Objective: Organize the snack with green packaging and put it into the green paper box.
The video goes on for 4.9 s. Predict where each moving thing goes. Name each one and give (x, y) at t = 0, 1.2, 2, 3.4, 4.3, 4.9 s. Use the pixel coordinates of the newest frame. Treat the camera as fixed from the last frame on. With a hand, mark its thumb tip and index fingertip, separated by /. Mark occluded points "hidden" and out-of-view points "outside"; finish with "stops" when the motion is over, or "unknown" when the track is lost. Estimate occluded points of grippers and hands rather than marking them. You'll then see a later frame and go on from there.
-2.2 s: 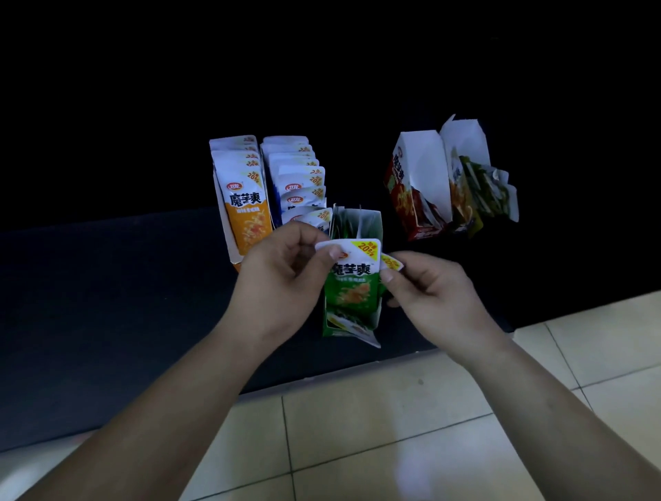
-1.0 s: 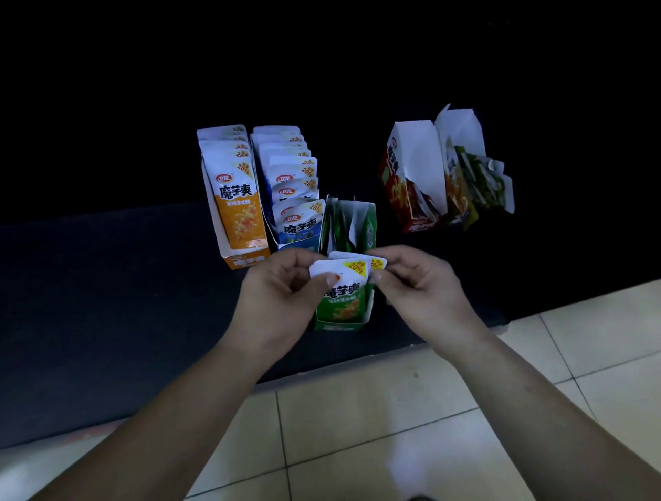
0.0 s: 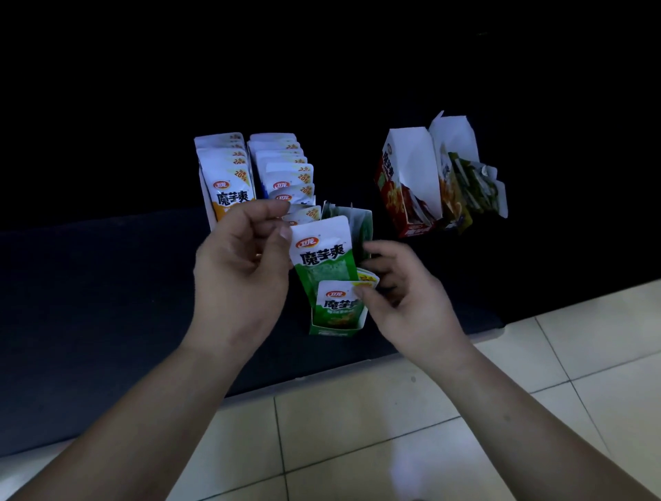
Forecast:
green snack packet: (342, 304) (346, 322) (346, 322) hidden hidden hidden
green snack packet: (323, 258) (348, 273) (345, 306) hidden hidden hidden
green snack packet: hidden hidden hidden (349, 254) (341, 292) hidden
left hand: (283, 229)/(287, 212) (320, 282)/(324, 279) (327, 330)/(329, 263) (308, 271)/(315, 232) (307, 253)/(316, 274) (296, 221)/(290, 228)
right hand: (357, 289)/(364, 246) (359, 267)/(356, 228) (382, 308)/(355, 283) (399, 225)/(420, 198) (362, 290)/(351, 288) (356, 271)/(363, 230)

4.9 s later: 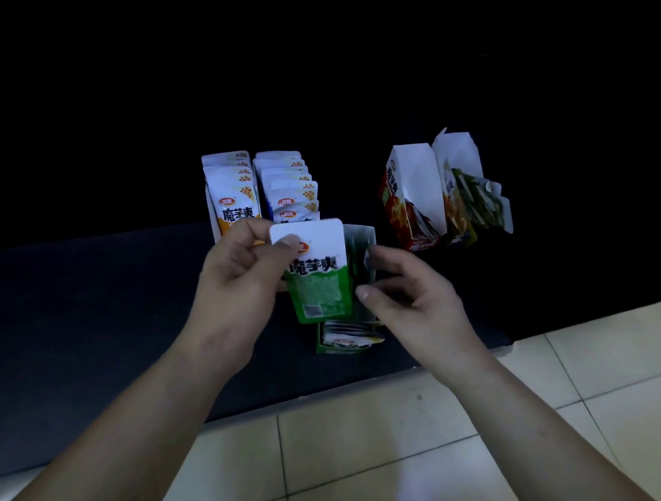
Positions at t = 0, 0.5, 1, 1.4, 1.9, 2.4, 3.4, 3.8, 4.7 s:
green snack packet: (314, 271) (366, 242) (352, 285) (348, 305) hidden hidden hidden hidden hidden
green snack packet: hidden hidden hidden hidden (363, 256) (394, 245) (351, 323) hidden hidden
pair of green snack packets: hidden hidden hidden hidden hidden hidden (345, 267) (343, 267) (381, 256)
left hand: (300, 241)/(294, 248) (351, 246)/(354, 252) (312, 298)/(328, 274) (311, 299)/(333, 293) (326, 298)/(337, 303) (331, 297)/(333, 274) (321, 312)/(330, 294) (330, 308)/(329, 272) (327, 286)/(338, 278)
right hand: (360, 289)/(367, 249) (346, 279)/(357, 237) (365, 287)/(359, 281) (378, 301)/(359, 286) (369, 256)/(364, 261) (448, 226)/(442, 228) (362, 280)/(361, 276) (347, 263)/(347, 257) (411, 246)/(407, 254)

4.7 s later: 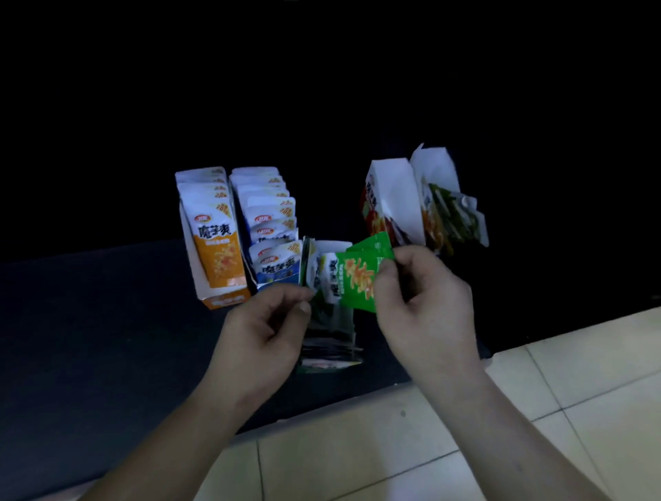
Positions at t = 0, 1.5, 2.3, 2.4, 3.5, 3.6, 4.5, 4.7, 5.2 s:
pair of green snack packets: (356, 275) (328, 295) (329, 332) hidden hidden hidden hidden hidden hidden
green snack packet: hidden hidden (319, 284) (319, 277) (332, 289) (330, 288) (327, 320) hidden hidden
green snack packet: hidden hidden hidden hidden hidden hidden (360, 266) (360, 266) (343, 274)
left hand: (304, 305)/(315, 297) (319, 303)/(324, 277) (297, 320)/(307, 314) (295, 320)/(304, 312) (323, 287)/(315, 271) (317, 286)/(312, 279) (305, 271)/(314, 273) (294, 257)/(308, 289) (306, 282)/(315, 294)
right hand: (386, 265)/(382, 273) (345, 293)/(344, 278) (338, 293)/(333, 286) (305, 289)/(319, 266) (351, 275)/(351, 278) (352, 279)/(356, 280) (355, 276)/(355, 276) (357, 279)/(365, 277) (357, 277)/(360, 274)

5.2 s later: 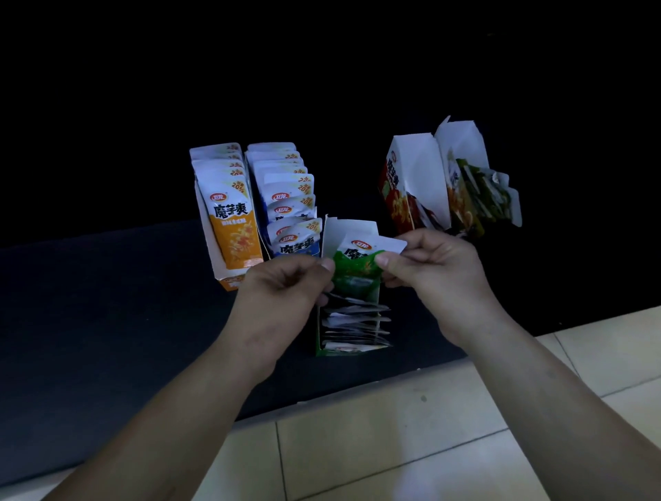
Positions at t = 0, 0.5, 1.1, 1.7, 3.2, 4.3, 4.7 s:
green snack packet: (353, 277) (342, 288) (349, 253) (323, 292) (367, 205) (346, 298) hidden
green snack packet: hidden hidden hidden hidden hidden (366, 242) (352, 250)
left hand: (327, 262)/(336, 274) (322, 279)/(324, 272) (324, 250)/(323, 238) (318, 265)/(299, 247) (328, 244)/(323, 195) (325, 302)/(318, 258) (323, 289)/(323, 254)
right hand: (380, 258)/(384, 254) (394, 244)/(378, 244) (375, 277)/(356, 256) (373, 247)/(371, 238) (396, 201)/(413, 151) (393, 239)/(387, 213) (376, 261)/(368, 231)

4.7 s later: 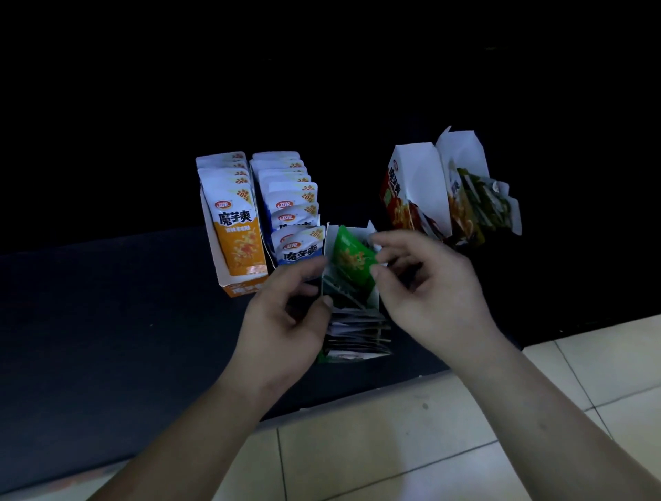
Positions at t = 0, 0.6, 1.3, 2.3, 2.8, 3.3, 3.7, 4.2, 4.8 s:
green snack packet: (355, 258) (360, 250) (334, 236) (369, 258) (358, 289) (340, 261) (359, 299) hidden hidden
green snack packet: hidden hidden hidden hidden (374, 258) (386, 239) (364, 242) (345, 247) (353, 259)
left hand: (327, 296)/(327, 262) (314, 286)/(324, 261) (288, 261)/(300, 238) (308, 265)/(309, 252) (332, 283)/(336, 252) (323, 256)/(331, 258) (339, 282)/(354, 282) (335, 247)/(344, 217) (358, 360)/(328, 267)
right hand: (379, 269)/(371, 240) (392, 242)/(386, 247) (401, 236)/(415, 202) (377, 247)/(382, 246) (389, 262)/(390, 243) (405, 228)/(407, 234) (386, 220)/(386, 219) (396, 224)/(404, 189) (375, 253)/(373, 256)

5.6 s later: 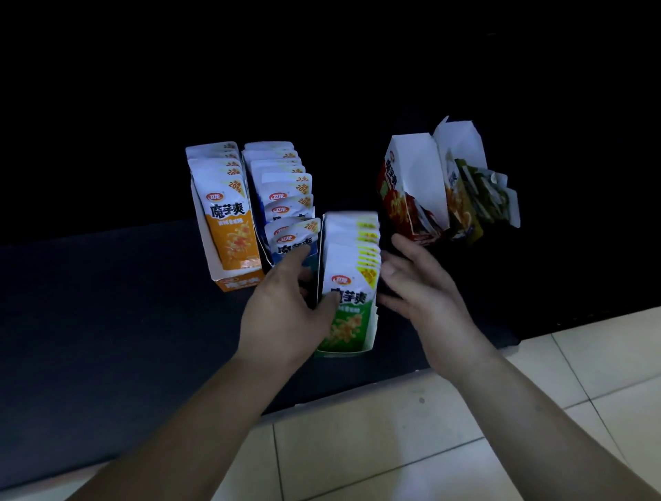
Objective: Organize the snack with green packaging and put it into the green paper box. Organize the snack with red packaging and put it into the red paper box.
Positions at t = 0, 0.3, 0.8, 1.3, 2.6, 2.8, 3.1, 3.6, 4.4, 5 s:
green paper display box: (348, 294) (347, 291) (358, 247) (347, 234) (329, 210) stops
red paper display box: (413, 188) (413, 188) (413, 188) (413, 188) (407, 208) (385, 251) (382, 278) (367, 305) (324, 295) (320, 303)
red snack packets: (424, 217) (424, 217) (424, 217) (424, 217) (410, 227) (382, 267) (376, 298) (369, 308) (319, 296) (325, 302)
left hand: (343, 293)/(315, 243) (322, 317)/(325, 262) (337, 272)/(327, 230) (304, 283)/(295, 249) (352, 284)/(348, 254) (353, 310)/(357, 281) (359, 330)/(355, 299) (363, 337)/(360, 301) (284, 299)/(291, 282) (337, 347)/(316, 283)
right hand: (376, 273)/(391, 237) (359, 276)/(383, 241) (350, 279)/(374, 215) (321, 280)/(377, 223) (389, 271)/(388, 238) (373, 329)/(366, 293) (404, 306)/(398, 307) (375, 346)/(369, 301) (334, 316)/(349, 271) (341, 313)/(356, 303)

